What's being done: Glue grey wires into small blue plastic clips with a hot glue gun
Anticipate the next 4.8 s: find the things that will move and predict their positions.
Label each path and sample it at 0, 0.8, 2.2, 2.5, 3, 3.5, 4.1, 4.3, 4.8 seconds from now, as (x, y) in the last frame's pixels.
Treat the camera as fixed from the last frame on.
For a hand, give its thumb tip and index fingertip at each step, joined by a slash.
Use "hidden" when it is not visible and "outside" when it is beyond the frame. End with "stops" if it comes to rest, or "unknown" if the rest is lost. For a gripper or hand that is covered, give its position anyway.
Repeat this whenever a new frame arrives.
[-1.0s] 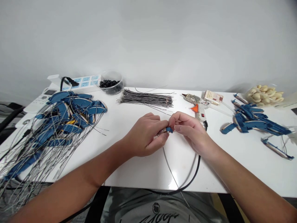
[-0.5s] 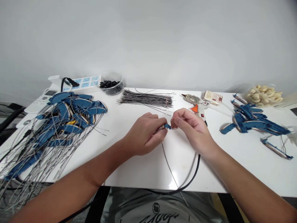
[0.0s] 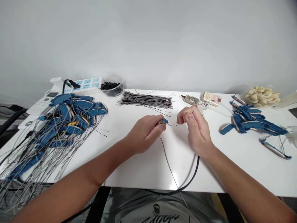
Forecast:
blue plastic clip with grey wires attached: (162, 122) (163, 118) (162, 125) (161, 124) (161, 123) (168, 125) (163, 120) (161, 119) (158, 119)
left hand: (165, 124)/(163, 132) (164, 119)/(164, 128) (165, 115)/(170, 126) (164, 114)/(168, 124) (163, 115)/(169, 126) (170, 119)/(174, 125) (164, 113)/(170, 118) (162, 112)/(167, 116) (160, 111)/(165, 117)
right hand: (190, 114)/(183, 124) (170, 123)/(168, 119) (178, 116)/(177, 120) (186, 115)/(182, 122) (170, 122)/(172, 125) (173, 120)/(174, 123) (179, 116)/(178, 120) (186, 114)/(183, 120) (200, 101)/(203, 110)

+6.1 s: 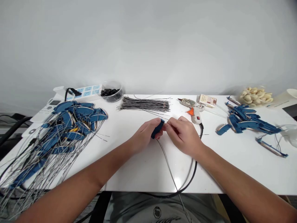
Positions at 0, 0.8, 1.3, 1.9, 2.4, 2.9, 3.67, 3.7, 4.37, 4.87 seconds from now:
left hand: (160, 118)/(163, 132) (159, 118)/(161, 133) (163, 120)/(160, 132) (163, 124)/(158, 134) (163, 126)/(159, 135) (164, 131)/(159, 135) (160, 118)/(165, 131) (160, 118)/(165, 132) (163, 125)/(164, 132) (162, 123)/(161, 132)

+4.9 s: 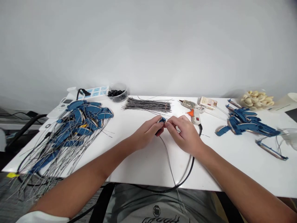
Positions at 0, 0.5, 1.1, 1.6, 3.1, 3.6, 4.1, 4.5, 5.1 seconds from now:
blue plastic clip with grey wires attached: (161, 122) (100, 113) (80, 103) hidden hidden hidden hidden hidden hidden
small blue plastic clip: hidden hidden hidden hidden (241, 111) (154, 134) (157, 133) stops
pair of thin grey wires: hidden hidden hidden hidden hidden hidden (157, 112) (166, 118) (166, 123)
left hand: (163, 122)/(162, 130) (100, 116)/(103, 115) (85, 102)/(87, 99) (125, 99)/(127, 86) (136, 104)/(136, 101) (137, 102)/(138, 104) (153, 116)/(154, 111) (155, 120)/(155, 121) (161, 125)/(163, 123)
right hand: (167, 124)/(167, 130) (170, 122)/(168, 125) (169, 122)/(168, 125) (166, 124)/(167, 128) (237, 113)/(235, 111) (156, 132)/(154, 128) (160, 117)/(161, 122) (174, 121)/(185, 127) (167, 122)/(169, 126)

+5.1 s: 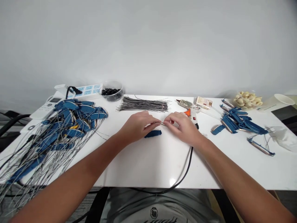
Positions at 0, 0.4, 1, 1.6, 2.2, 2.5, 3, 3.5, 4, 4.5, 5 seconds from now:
pair of thin grey wires: (163, 123) (166, 124) (178, 127) (179, 128) (178, 127) (179, 128) (178, 129) (169, 125) (178, 127) (178, 128) (178, 130)
left hand: (159, 125)/(161, 123) (156, 121)/(157, 120) (159, 125)/(162, 124) (159, 125)/(163, 122) (160, 127)/(164, 126) (161, 128)/(162, 126) (162, 130)/(166, 128) (153, 121)/(152, 120) (160, 125)/(160, 122) (160, 127)/(162, 124) (159, 128)/(161, 128)
right hand: (165, 122)/(166, 126) (168, 121)/(171, 126) (164, 126)/(164, 128) (165, 125)/(165, 128) (166, 127)/(166, 130) (169, 129)/(169, 131) (169, 128)/(170, 129) (169, 118)/(167, 115) (166, 125)/(165, 129) (167, 126)/(168, 131) (166, 129)/(166, 133)

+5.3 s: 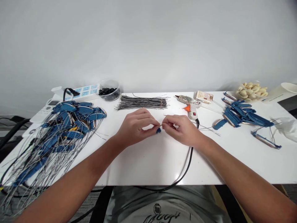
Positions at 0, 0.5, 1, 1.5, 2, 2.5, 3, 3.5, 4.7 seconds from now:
small blue plastic clip: (157, 131) (157, 131) (157, 131) (157, 131) (154, 130) (166, 136) (169, 133) (169, 132) (149, 107)
pair of thin grey wires: (176, 126) (179, 126) (177, 124) (177, 124) (166, 119) stops
white hot glue gun with orange trigger: (191, 103) (191, 103) (191, 103) (191, 103) (191, 103) (189, 103) (192, 93) outside (173, 112)
left hand: (158, 126)/(160, 126) (160, 127)/(162, 124) (162, 126)/(162, 123) (161, 125)/(161, 122) (153, 130)/(150, 128) (165, 133)/(174, 122) (168, 131)/(169, 130) (168, 130)/(172, 124) (148, 106)/(156, 108)
right hand: (165, 126)/(165, 130) (168, 127)/(168, 129) (166, 124)/(165, 126) (165, 123)/(163, 123) (190, 104)/(195, 108) (185, 107)/(194, 116) (192, 97)/(198, 103) outside (170, 122)/(176, 130)

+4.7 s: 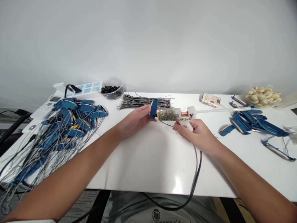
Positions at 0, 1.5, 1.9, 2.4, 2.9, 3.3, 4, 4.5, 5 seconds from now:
small blue plastic clip: (154, 109) (155, 119) (152, 114) (154, 111) stops
white hot glue gun with orange trigger: (179, 116) (202, 106) (185, 112) (180, 116) (180, 118) (180, 118) (180, 119) (180, 119) (185, 114)
left hand: (152, 107)/(160, 110) (150, 118)/(160, 119) (150, 112)/(159, 113) (152, 110)/(160, 111) (152, 112)/(160, 110) (151, 113)/(160, 111) (152, 111)/(159, 110) (152, 111)/(159, 110) (153, 112)/(161, 112)
right hand: (174, 126)/(179, 134) (192, 121)/(191, 133) (182, 123)/(181, 133) (177, 127)/(189, 140) (178, 127)/(191, 140) (178, 128)/(192, 141) (179, 129)/(187, 141) (178, 130)/(185, 140) (180, 125)/(180, 130)

